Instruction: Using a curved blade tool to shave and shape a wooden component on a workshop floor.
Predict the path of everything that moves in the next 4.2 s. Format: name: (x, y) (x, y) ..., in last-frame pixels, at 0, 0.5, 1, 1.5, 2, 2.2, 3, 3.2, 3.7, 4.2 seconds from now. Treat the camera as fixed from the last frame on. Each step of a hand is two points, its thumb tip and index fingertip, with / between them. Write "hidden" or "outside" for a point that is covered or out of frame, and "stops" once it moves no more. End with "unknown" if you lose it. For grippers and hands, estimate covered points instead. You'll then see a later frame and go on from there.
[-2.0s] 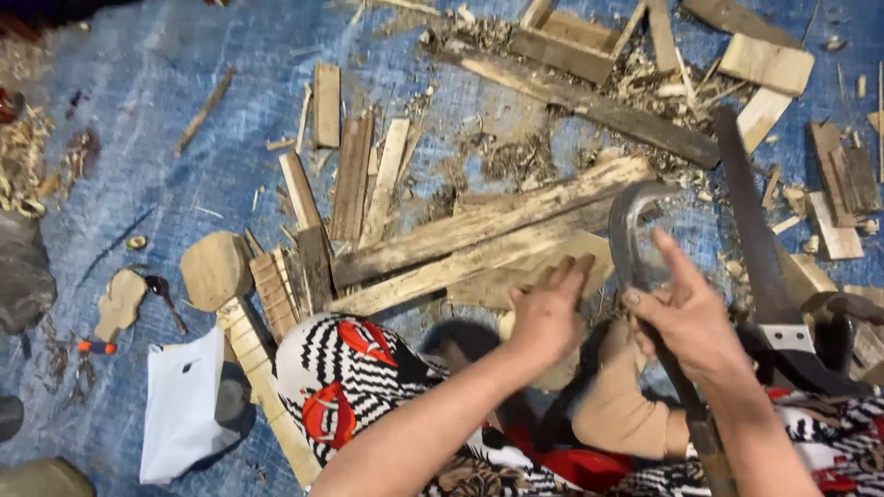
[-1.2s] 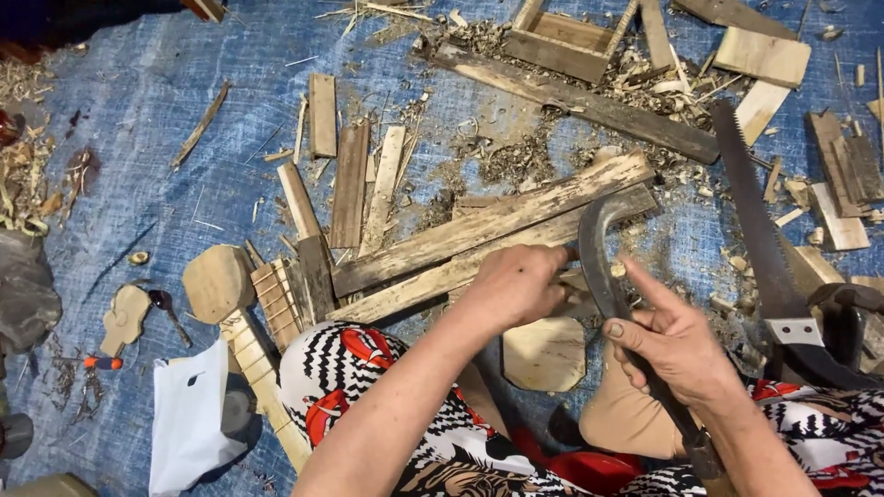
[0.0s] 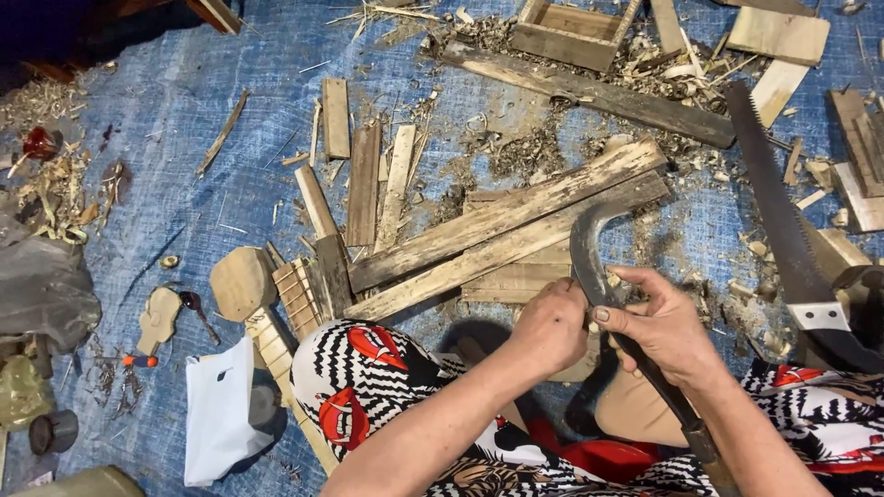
curved billhook knife: (630, 345) (711, 334) (623, 351) (618, 353) (618, 345) (627, 347) (691, 335) (628, 357) (620, 350) (625, 349)
flat wooden piece with cut corners: (583, 352) (606, 357) (547, 323) (540, 316) (563, 348) (572, 358) (567, 333) (557, 288) (570, 308) (580, 344)
left hand: (577, 323)/(577, 304) (588, 336)/(591, 305) (562, 281)/(552, 286) (553, 290)/(547, 288) (565, 322)/(554, 312) (580, 329)/(573, 317) (573, 312)/(572, 281) (548, 287)/(561, 271) (549, 299)/(557, 291) (569, 321)/(573, 308)
right hand: (597, 313)/(611, 271) (679, 283)/(676, 262) (602, 334)/(599, 254) (594, 337)/(599, 260) (589, 320)/(600, 271) (594, 312)/(606, 269) (655, 290)/(662, 256) (597, 325)/(612, 252) (587, 323)/(602, 257) (591, 314)/(604, 264)

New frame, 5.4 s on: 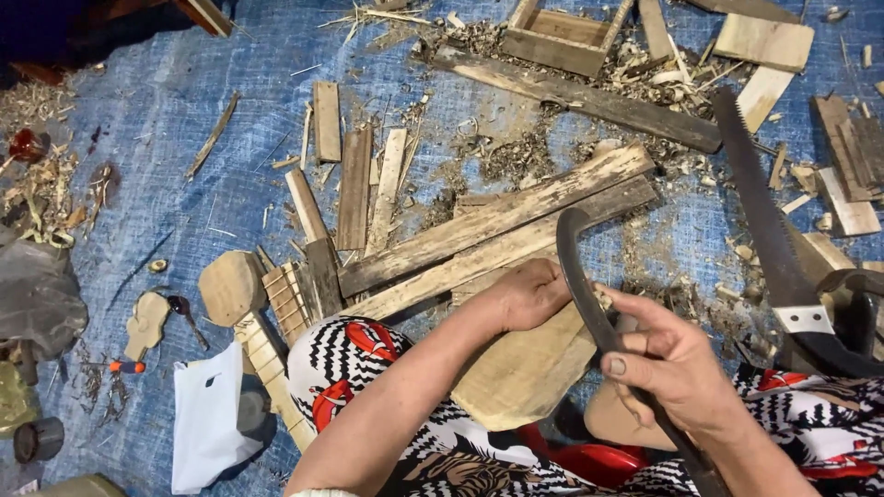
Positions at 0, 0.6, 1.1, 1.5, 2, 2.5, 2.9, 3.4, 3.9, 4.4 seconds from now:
curved billhook knife: (619, 362) (700, 331) (646, 350) (667, 353) (711, 359) (629, 266) (571, 200) (566, 209) (559, 217) (562, 206)
flat wooden piece with cut corners: (528, 366) (581, 348) (571, 334) (564, 282) (492, 216) (495, 215) (504, 204) (500, 204) (501, 200) (509, 196)
left hand: (579, 280)/(551, 309) (572, 264)/(557, 284) (578, 270)/(563, 267) (558, 290)/(541, 267) (505, 222)/(500, 214) (494, 226)/(488, 237) (503, 223)/(500, 231) (494, 222)/(492, 215) (495, 217)/(493, 215) (501, 210)/(500, 209)
right hand: (611, 366)/(598, 285) (684, 307)/(674, 235) (620, 333)/(598, 267) (629, 323)/(616, 254) (714, 387)/(698, 351) (759, 233)/(760, 240) (572, 233)/(584, 230) (569, 244)/(578, 238) (566, 246)/(574, 245) (565, 231)/(576, 234)

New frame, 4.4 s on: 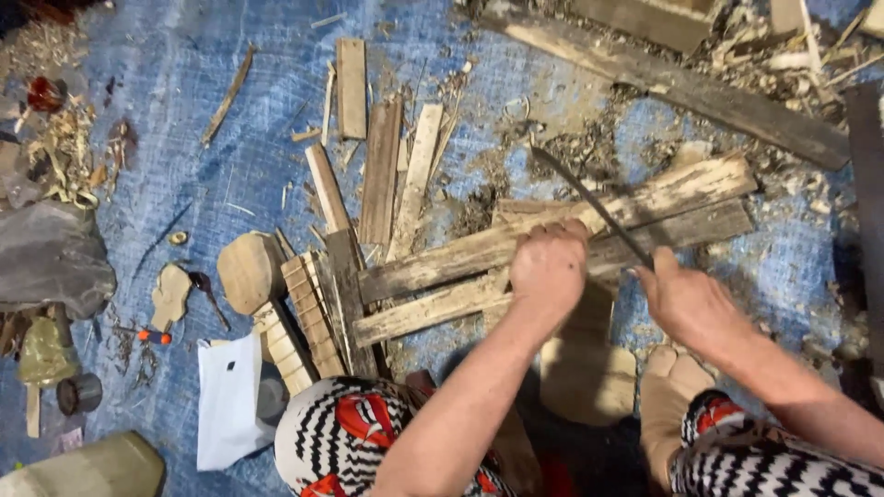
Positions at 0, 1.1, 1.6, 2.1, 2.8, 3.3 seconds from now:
curved billhook knife: (649, 265) (653, 266) (658, 281) (648, 278) (773, 268) (838, 284)
flat wooden piece with cut corners: (573, 221) (571, 224) (574, 224) (575, 229) (572, 247) (576, 247)
hand saw with black handle: (872, 228) (872, 228) (872, 228) (872, 228) (872, 228) outside
left hand: (560, 240)/(559, 238) (565, 247)/(565, 244) (566, 246)/(566, 243) (567, 249)/(568, 246) (563, 259)/(557, 260) (568, 263)/(561, 257)
right hand: (644, 276)/(659, 280) (649, 280)/(659, 272) (640, 281)/(645, 284) (634, 290)/(649, 277) (735, 241)/(728, 267) outside

